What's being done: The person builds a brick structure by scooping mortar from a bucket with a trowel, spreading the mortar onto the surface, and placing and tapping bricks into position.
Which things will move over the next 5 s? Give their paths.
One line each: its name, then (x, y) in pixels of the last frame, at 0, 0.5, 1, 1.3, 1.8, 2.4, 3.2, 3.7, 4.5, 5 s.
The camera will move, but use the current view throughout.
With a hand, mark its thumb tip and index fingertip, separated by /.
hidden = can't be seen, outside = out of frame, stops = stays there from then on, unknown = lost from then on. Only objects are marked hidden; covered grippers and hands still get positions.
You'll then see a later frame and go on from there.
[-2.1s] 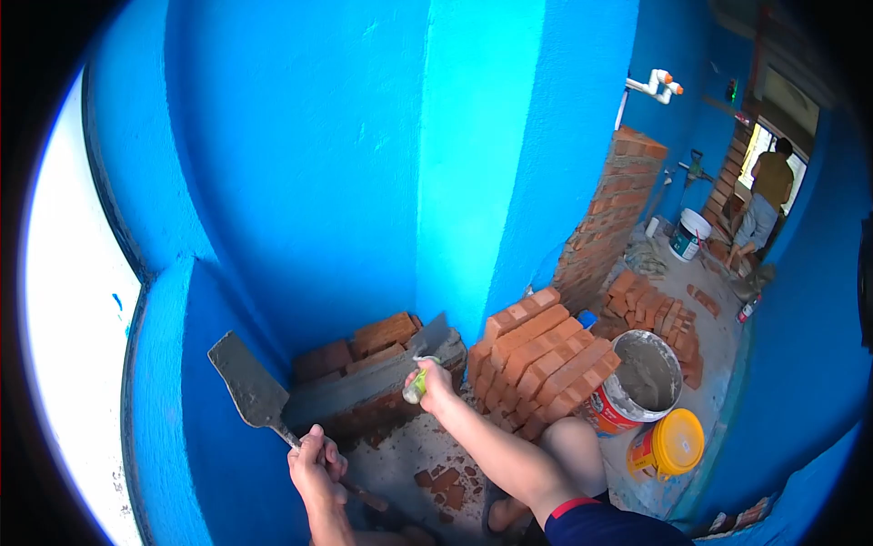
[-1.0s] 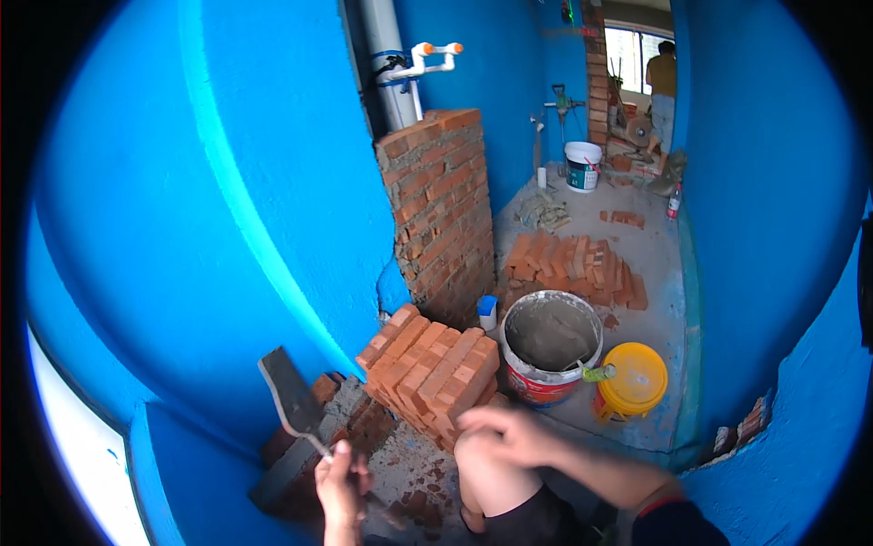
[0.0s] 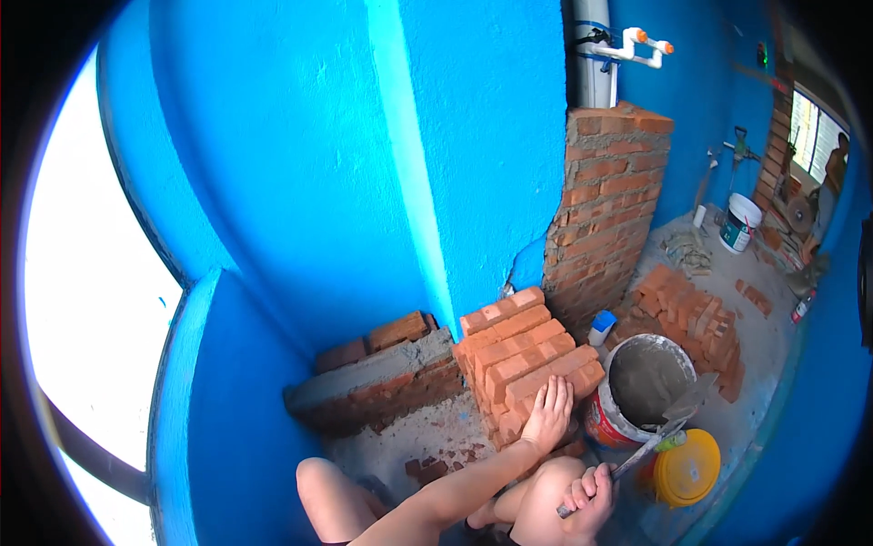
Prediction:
long steel brick trowel: (652, 442) (654, 452) (653, 439) (650, 446) (651, 445) (540, 393) (424, 408) (414, 406) (414, 405) (422, 333)
red brick: (565, 389) (565, 389) (565, 389) (552, 388) (544, 399) (449, 425) (373, 456) (400, 354) (421, 349) (412, 353)
left hand: (567, 412)/(571, 384) (568, 413)/(570, 390) (554, 406)/(564, 379) (527, 424)/(497, 397) (529, 410)/(501, 407) (403, 460)/(421, 441) (353, 444)/(377, 433) (411, 374)/(411, 337) (430, 360)/(426, 330) (402, 363)/(386, 339)
right hand: (607, 466)/(594, 486) (610, 474)/(604, 487) (591, 477)/(589, 484) (597, 473)/(592, 484) (596, 475)/(591, 484) (496, 469)/(513, 440) (438, 482)/(444, 479) (419, 488)/(428, 472) (427, 470)/(425, 458) (438, 395)/(445, 371)

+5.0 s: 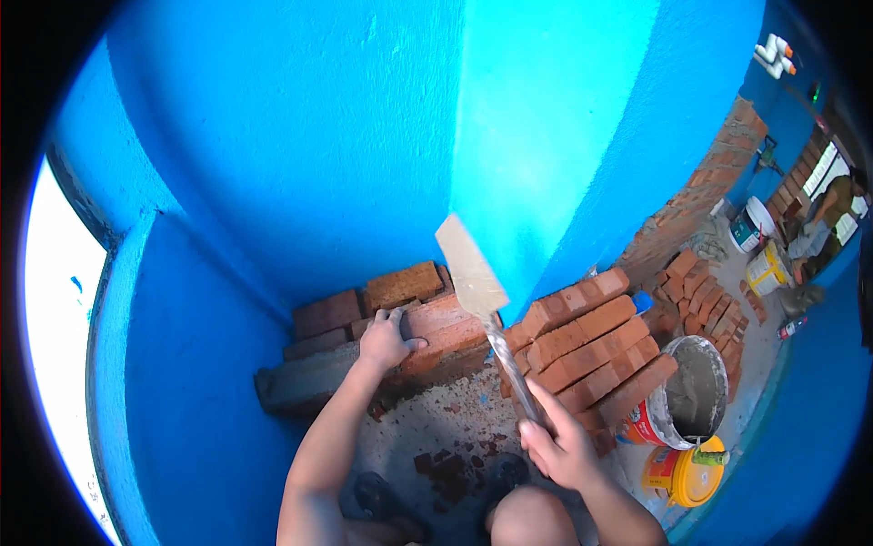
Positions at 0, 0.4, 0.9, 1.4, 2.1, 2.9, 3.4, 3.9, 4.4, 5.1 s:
long steel brick trowel: (494, 332) (482, 329) (465, 335) (476, 353) (683, 478) (668, 464) (655, 450) (616, 441) (517, 425) (374, 355)
red brick: (637, 389) (637, 389) (637, 389) (637, 389) (638, 392) (480, 413) (332, 361) (343, 356) (352, 356) (357, 357)
left hand: (424, 346)/(400, 308) (427, 344)/(402, 307) (428, 346)/(403, 309) (423, 344)/(399, 308) (620, 409)/(631, 373) (422, 475)/(488, 372) (344, 405)/(309, 342) (357, 390)/(355, 334) (369, 389)/(365, 333) (337, 370)/(314, 340)
right hand: (527, 433)/(528, 391) (496, 386)/(499, 361) (488, 391)/(487, 368) (504, 416)/(505, 392) (624, 541)/outside (618, 533)/(613, 534) (599, 531)/(601, 527) (578, 528)/(576, 524) (537, 507)/(528, 512) (414, 403)/(414, 378)

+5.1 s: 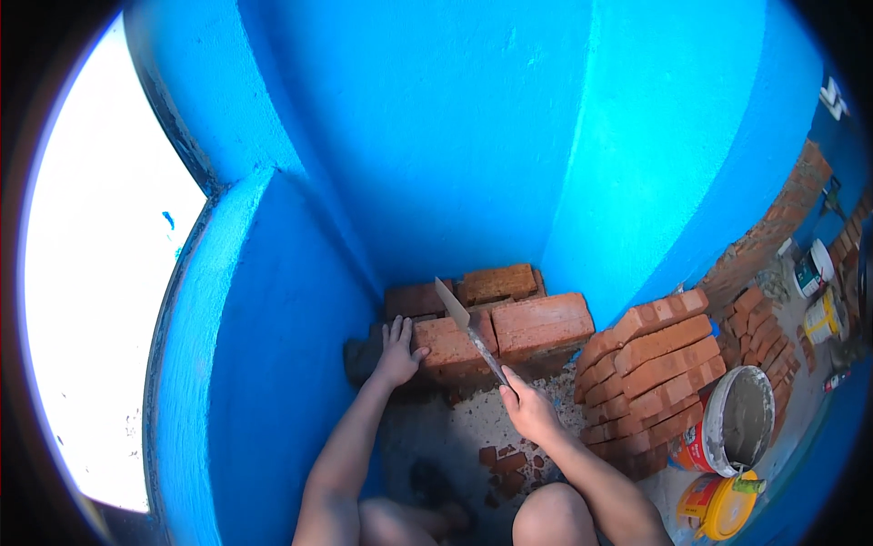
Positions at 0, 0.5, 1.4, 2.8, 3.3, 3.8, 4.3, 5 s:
long steel brick trowel: (475, 339) (493, 352) (562, 407) (540, 420) (428, 377) (619, 458) (643, 515) (648, 503)
red brick: (677, 385) (677, 385) (677, 385) (677, 385) (677, 385) (677, 385) (684, 379) (660, 410)
left hand: (427, 350)/(408, 319) (419, 349)/(404, 318) (515, 480)/(516, 453) (470, 460)/(466, 445) (490, 488)/(488, 484) (485, 457)/(475, 454) (667, 404)/(675, 356) (640, 448)/(664, 393)
right hand: (505, 389)/(508, 366) (526, 407)/(524, 387) (556, 434)/(555, 438) (552, 467)/(548, 458) (480, 432)/(478, 435) (602, 514)/(605, 518) outside (619, 545)/outside

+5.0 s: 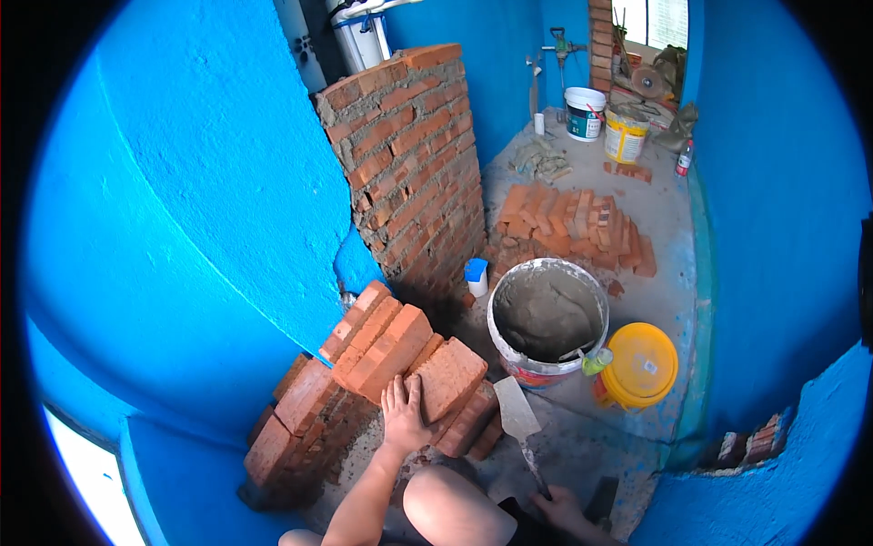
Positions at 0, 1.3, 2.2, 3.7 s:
long steel brick trowel: (525, 446) (469, 368) (345, 419) (272, 448)
red brick: (436, 385) (421, 403) (224, 486) (248, 483)
left hand: (441, 426)/(413, 377) (429, 426)/(390, 386) (238, 507)/(210, 463) (311, 506)/(307, 502)
right hand: (532, 496)/(540, 504) (502, 430)/(503, 399) (394, 498)/(383, 466) (311, 492)/(304, 473)

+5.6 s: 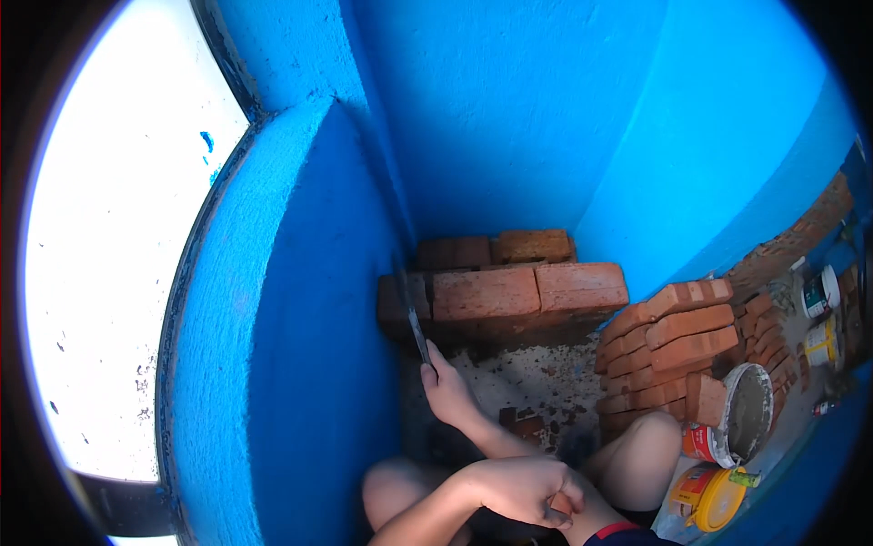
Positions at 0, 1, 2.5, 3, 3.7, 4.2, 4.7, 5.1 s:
long steel brick trowel: (413, 317) (447, 352) (456, 343) (461, 334) (465, 328) (543, 364) hidden hidden
left hand: (563, 527)/(573, 513) (596, 524)/(595, 513) (615, 508)/(610, 503) (618, 511)/(608, 507) (615, 516)/(603, 508) (614, 522)/(601, 514) (593, 498)/(595, 492) (592, 496)/(592, 492)
right hand: (424, 366)/(428, 340) (495, 407)/(493, 388) (505, 351)/(505, 345) (500, 379)/(503, 390) (497, 375)/(502, 395) (536, 373)/(549, 368) (511, 359)/(520, 354) (493, 361)/(504, 354)

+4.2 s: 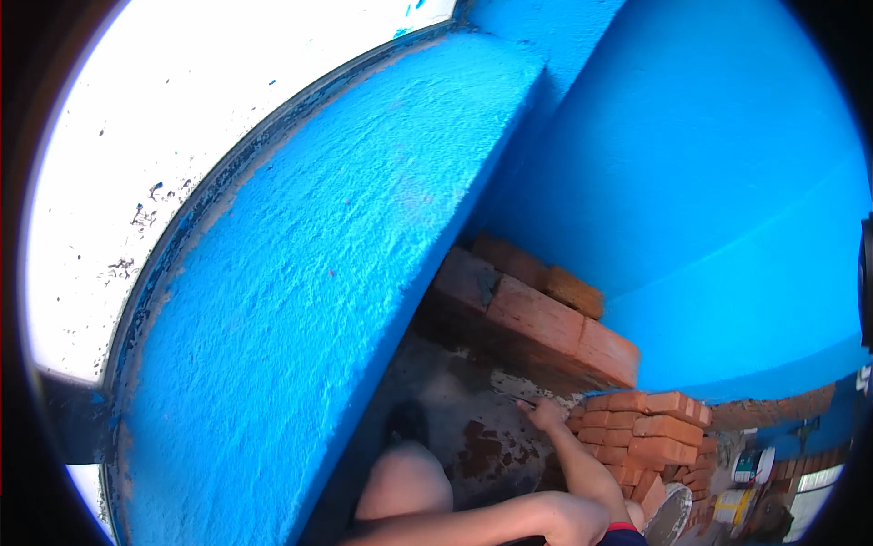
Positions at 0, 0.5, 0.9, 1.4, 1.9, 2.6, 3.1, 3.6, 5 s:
long steel brick trowel: (525, 399) hidden hidden hidden (468, 360) (509, 337) (499, 333) stops
left hand: outside (562, 538)/(559, 534) (558, 537)/(553, 532) (553, 544)/(547, 543) outside outside outside outside outside
right hand: (517, 404)/(527, 404) (498, 380)/(504, 378) (482, 373)/(491, 371) (471, 381)/(482, 378) (474, 403)/(464, 413) (503, 380)/(486, 399) (497, 368)/(483, 389) stops

